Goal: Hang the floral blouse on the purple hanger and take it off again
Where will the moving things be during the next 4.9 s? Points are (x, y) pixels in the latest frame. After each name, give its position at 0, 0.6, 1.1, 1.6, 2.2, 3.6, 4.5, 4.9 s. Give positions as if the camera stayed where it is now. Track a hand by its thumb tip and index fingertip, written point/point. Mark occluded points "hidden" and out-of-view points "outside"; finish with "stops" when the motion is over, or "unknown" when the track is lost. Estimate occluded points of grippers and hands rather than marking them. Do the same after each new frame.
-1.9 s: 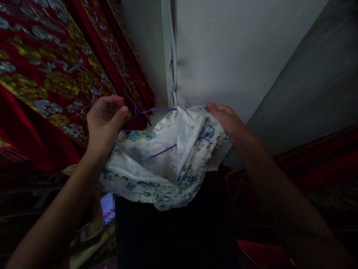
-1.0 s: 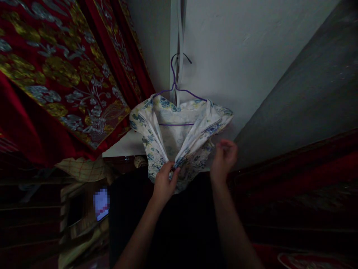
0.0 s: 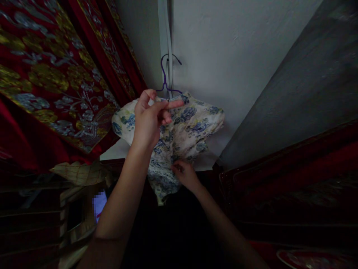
white floral blouse: (173, 138) (171, 146) (186, 144) (171, 157) (164, 184) (165, 157) (170, 147) (174, 144)
left hand: (166, 100)/(153, 98) (171, 121)/(160, 119) (165, 124)/(149, 114) (143, 122)/(144, 123) (184, 198)/(190, 183) (136, 162)/(136, 162) (129, 111)/(138, 108) (124, 105)/(131, 104)
right hand: (172, 165)/(173, 167) (171, 105)/(174, 116) (260, 101)/(258, 111) (209, 158)/(207, 160) (170, 153)/(170, 172) (186, 125)/(182, 125) (204, 122)/(212, 94) (216, 109)/(215, 108)

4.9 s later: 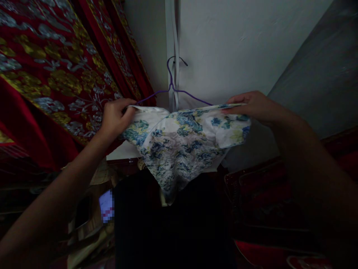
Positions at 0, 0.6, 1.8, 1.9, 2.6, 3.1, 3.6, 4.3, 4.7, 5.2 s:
white floral blouse: (180, 146) (174, 144) (153, 176) (168, 157) (172, 150) (166, 149) (166, 148) (165, 149) (177, 144) (172, 140)
purple wire hanger: (172, 95) (173, 96) (165, 137) (187, 115) (181, 101) stops
left hand: (132, 108)/(139, 107) (139, 102)/(139, 108) (163, 143)/(163, 132) unknown
right hand: (222, 111)/(221, 110) (235, 102)/(208, 109) (187, 148)/(190, 126) (201, 138)/(210, 113) (208, 147)/(208, 129) (181, 165)/(179, 168) (179, 167)/(179, 176) (182, 173)/(182, 178) (181, 165)/(179, 172) (185, 99)/(183, 115)

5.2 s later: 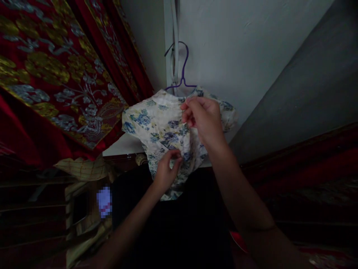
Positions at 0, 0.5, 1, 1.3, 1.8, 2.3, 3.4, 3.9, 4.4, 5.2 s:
white floral blouse: (171, 134) (177, 143) (186, 140) (181, 162) (180, 185) (167, 164) (188, 144) (188, 141) (183, 139) (148, 176)
purple wire hanger: (182, 85) (182, 85) (182, 85) (182, 85) (182, 85) (182, 85) (188, 86) (175, 86) (175, 85) (143, 147)
left hand: (180, 157)/(180, 153) (151, 96)/(151, 101) (140, 151)/(142, 153) (152, 156)/(156, 159) (172, 162)/(183, 154) (149, 167)/(147, 173) (142, 109)/(146, 102) (136, 98)/(135, 93) (127, 101)/(129, 99) (145, 146)/(146, 154)
right hand: (185, 88)/(183, 106) (175, 126)/(175, 135) (180, 162)/(179, 172) (190, 163)/(192, 172) (180, 179)/(173, 168) (183, 123)/(179, 121) (230, 126)/(250, 97) unknown

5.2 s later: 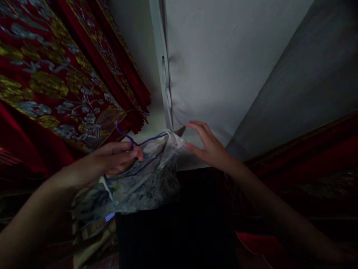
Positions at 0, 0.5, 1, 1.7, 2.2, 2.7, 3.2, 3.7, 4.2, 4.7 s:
white floral blouse: (143, 179) (160, 150) (175, 145) (173, 136) (181, 142) (181, 136) (172, 145) (171, 144) (191, 136) (182, 145)
purple wire hanger: (137, 152) (141, 95) (161, 95) stops
left hand: (139, 151)/(141, 158) (133, 124)/(129, 114) (174, 164)/(171, 166) (182, 159)/(174, 156) (173, 122)/(160, 115) (154, 94)/(142, 88) (164, 114)/(154, 102) (169, 115)/(158, 109) (173, 128)/(162, 124) (142, 114)/(145, 114)
right hand: (184, 148)/(180, 135) (202, 83)/(201, 94) (228, 112)/(224, 113) (177, 168)/(177, 165) (179, 166)/(182, 173) (174, 166)/(180, 170) (175, 113)/(171, 108) (166, 106)/(174, 114) unknown

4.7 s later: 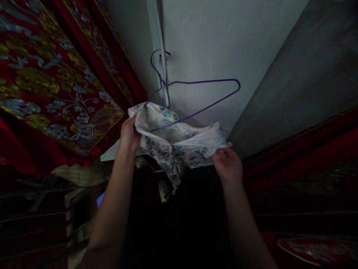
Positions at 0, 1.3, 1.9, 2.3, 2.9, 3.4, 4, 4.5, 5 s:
white floral blouse: (179, 143) (177, 162) (171, 159) (162, 147) (168, 138) (176, 137) (170, 125) (147, 189) (163, 135)
purple wire hanger: (176, 96) (176, 96) (176, 96) (167, 96) (160, 92) (159, 89) (131, 87) (140, 141) (173, 81)
left hand: (138, 112)/(141, 113) (157, 169)/(154, 173) (139, 173)/(130, 179) (124, 118)/(127, 113) (121, 110)/(126, 106) (134, 101)/(136, 104) (129, 100)/(125, 101) (153, 111)/(176, 125) unknown
right hand: (221, 147)/(227, 151) (179, 138)/(174, 131) (189, 125)/(188, 128) (181, 127)/(178, 129) (203, 105)/(204, 102) unknown

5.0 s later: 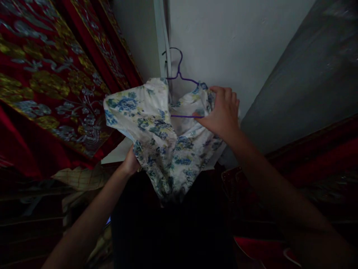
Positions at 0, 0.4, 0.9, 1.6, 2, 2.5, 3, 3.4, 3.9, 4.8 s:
white floral blouse: (168, 138) (162, 150) (159, 145) (165, 145) (161, 146) (169, 142) (171, 142) (173, 147) (164, 143) (175, 193)
purple wire hanger: (180, 86) (172, 104) stops
right hand: (195, 115)/(210, 91) (191, 137)/(200, 111) (167, 171)/(166, 176) (178, 170)/(177, 177) (175, 174)/(173, 184) (178, 158)/(178, 167) (177, 107)/(176, 121) (175, 122)/(179, 132) (174, 161)/(175, 172) (168, 184)/(164, 170)

